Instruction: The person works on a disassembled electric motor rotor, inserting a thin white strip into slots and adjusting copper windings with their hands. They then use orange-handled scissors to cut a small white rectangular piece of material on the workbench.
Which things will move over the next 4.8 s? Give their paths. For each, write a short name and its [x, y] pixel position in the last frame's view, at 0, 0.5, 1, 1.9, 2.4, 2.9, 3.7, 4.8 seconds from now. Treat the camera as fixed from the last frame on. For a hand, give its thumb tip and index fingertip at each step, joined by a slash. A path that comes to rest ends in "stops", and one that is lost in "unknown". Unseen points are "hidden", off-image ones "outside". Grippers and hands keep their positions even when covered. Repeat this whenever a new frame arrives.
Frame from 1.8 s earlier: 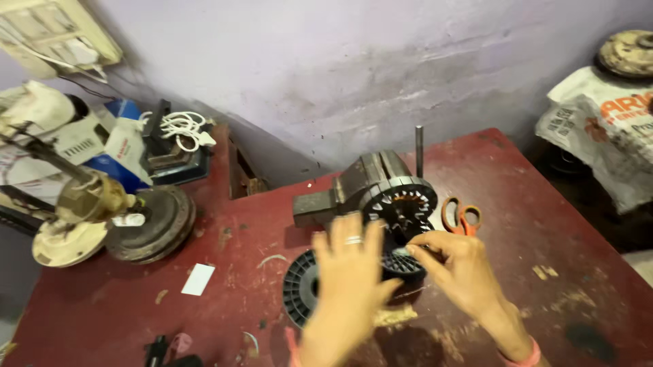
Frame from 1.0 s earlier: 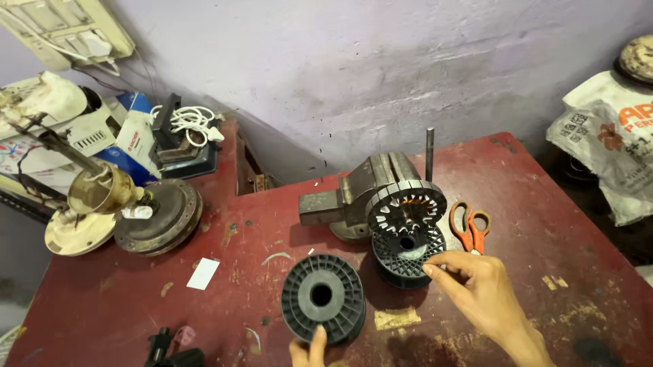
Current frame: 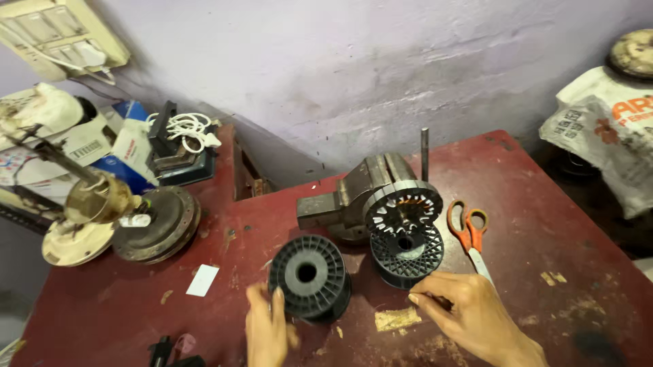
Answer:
black ribbed wire spool: [309, 277] [327, 311] [310, 302] [356, 324] stops
thin copper wire: [410, 294] [414, 294] [412, 296] [431, 225] [384, 192] [387, 192] [415, 153] [416, 212]
left hand: [280, 300]/[272, 300] [329, 292]/[327, 258] [284, 305]/[274, 289] [394, 233]/[387, 232] [391, 231]/[393, 246] [400, 236]/[404, 234] [396, 207]/[371, 159] [384, 210]/[372, 163]
right hand: [415, 297]/[413, 289] [421, 298]/[419, 288] [418, 301]/[416, 294] [461, 229]/[462, 223] [370, 157]/[372, 153] [379, 158]/[382, 154] [419, 149]/[423, 144] [422, 209]/[429, 205]

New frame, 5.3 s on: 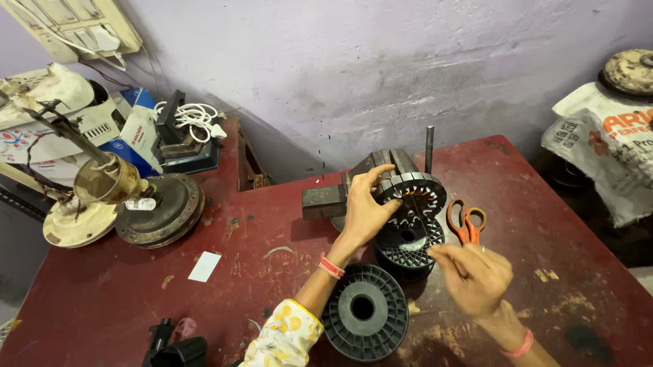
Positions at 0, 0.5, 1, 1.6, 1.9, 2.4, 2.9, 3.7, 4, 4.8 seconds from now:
thin copper wire: [425, 243] [420, 265] [415, 279] [417, 282] [416, 281] [448, 244] [396, 187] [400, 185] [401, 167] [427, 155]
left hand: [398, 203]/[391, 166] [404, 200]/[394, 174] [402, 199]/[392, 173] [403, 197]/[385, 165] [405, 196]/[389, 170] [416, 213]/[411, 204] [401, 219]/[405, 212] [406, 232]/[408, 209] [399, 224]/[390, 201] [401, 202]/[386, 159]
right hand: [432, 249]/[438, 246] [427, 269]/[432, 267] [421, 284]/[426, 280] [423, 285]/[428, 280] [423, 284]/[429, 280] [460, 243]/[462, 242] [389, 164]/[394, 156] [396, 162]/[402, 156] [404, 161]/[410, 156] [431, 151]/[442, 147]

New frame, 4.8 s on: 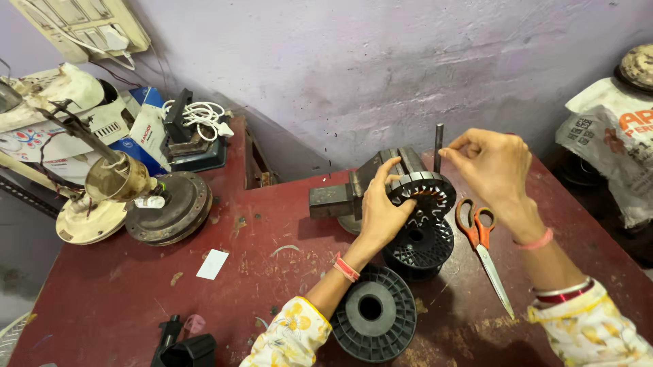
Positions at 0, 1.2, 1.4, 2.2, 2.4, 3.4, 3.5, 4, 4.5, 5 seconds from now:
thin copper wire: [440, 154] [426, 193] [427, 210] [424, 227] [421, 231] [422, 236] [421, 238] [423, 247] [451, 220] [409, 184]
left hand: [412, 201]/[397, 157] [413, 201]/[404, 171] [411, 202]/[405, 172] [411, 191]/[398, 163] [415, 191]/[401, 160] [415, 196]/[395, 164] [415, 196]/[397, 167] [412, 199]/[410, 170] [422, 230]/[413, 222] [418, 225]/[413, 216]
right hand: [443, 150]/[455, 146] [433, 192]/[441, 187] [433, 210]/[441, 204] [428, 232]/[434, 226] [425, 234]/[431, 228] [428, 241]/[433, 235] [427, 243]/[432, 237] [429, 251]/[434, 244] [465, 215]/[463, 206] [402, 162]/[404, 153]

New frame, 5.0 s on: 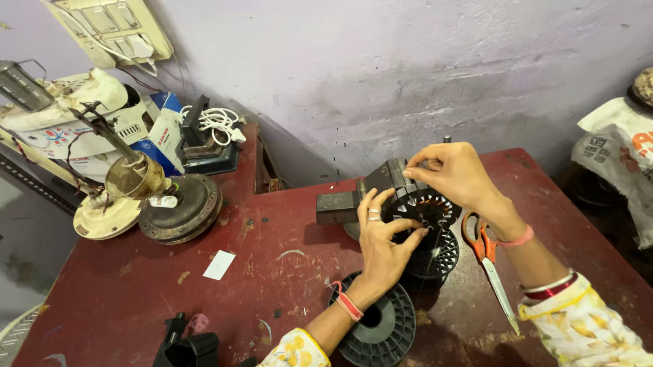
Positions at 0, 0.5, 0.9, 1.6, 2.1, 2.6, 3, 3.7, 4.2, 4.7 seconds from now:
thin copper wire: [414, 194] [416, 198] [420, 168] [432, 183] [441, 199] [439, 200] [446, 202] [439, 240] [438, 247] [434, 251]
left hand: [422, 234]/[418, 225] [421, 230]/[415, 222] [424, 207]/[392, 159] [409, 184]/[404, 162] [409, 187]/[419, 181] [420, 198]/[420, 179] [422, 208]/[417, 177] [417, 213]/[410, 175] [423, 202]/[406, 174] [423, 207]/[403, 168]
right hand: [409, 171]/[411, 163] [411, 174]/[416, 168] [423, 167]/[429, 162] [436, 180]/[442, 178] [447, 199]/[450, 194] [446, 201]/[451, 196] [451, 202]/[456, 196] [443, 242]/[448, 239] [442, 250]/[446, 246] [439, 255]/[444, 252]

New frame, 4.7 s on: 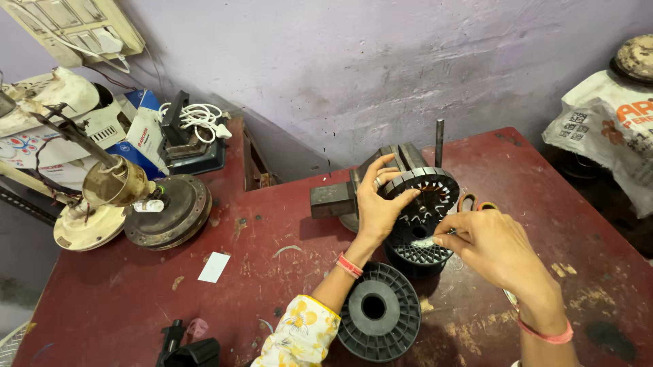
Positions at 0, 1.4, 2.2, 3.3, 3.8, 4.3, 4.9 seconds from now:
thin copper wire: [432, 236] [430, 248] [411, 179] [418, 161] [432, 164] [430, 171] [431, 207]
left hand: [417, 193]/[395, 155] [406, 206]/[424, 192] [408, 201]/[407, 200] [405, 199]/[393, 151] [405, 197]/[393, 149] [404, 200]/[396, 151] [401, 197]/[394, 154]
right hand: [436, 240]/[441, 236] [435, 251]/[438, 241] [412, 159]/[410, 151] [420, 158]/[427, 152] [436, 158]/[438, 157] [433, 172]/[435, 166] [436, 209]/[438, 204]

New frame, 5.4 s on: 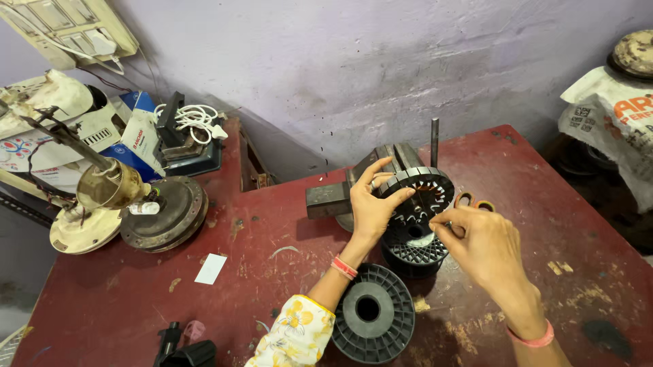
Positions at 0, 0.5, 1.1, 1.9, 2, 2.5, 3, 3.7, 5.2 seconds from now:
black ribbed wire spool: [368, 312] [368, 312] [368, 312] [313, 271] [313, 271] [314, 275] [309, 274] [372, 299] [369, 296]
thin copper wire: [430, 222] [427, 229] [429, 236] [429, 240] [429, 241] [431, 245] [428, 243] [430, 247] [405, 177]
left hand: [412, 193]/[393, 158] [412, 193]/[398, 158] [381, 211]/[367, 209] [310, 297]/[290, 298] [293, 289]/[255, 290] [291, 238]/[290, 226] [271, 259]/[237, 252] [385, 326]/[356, 314] [414, 212]/[421, 225]
right hand: [436, 227]/[437, 222] [432, 232]/[433, 227] [432, 239]/[435, 235] [432, 246]/[433, 239] [432, 245]/[435, 240] [434, 250]/[436, 245] [434, 248]/[436, 241] [435, 252]/[436, 244] [389, 143]/[392, 144]

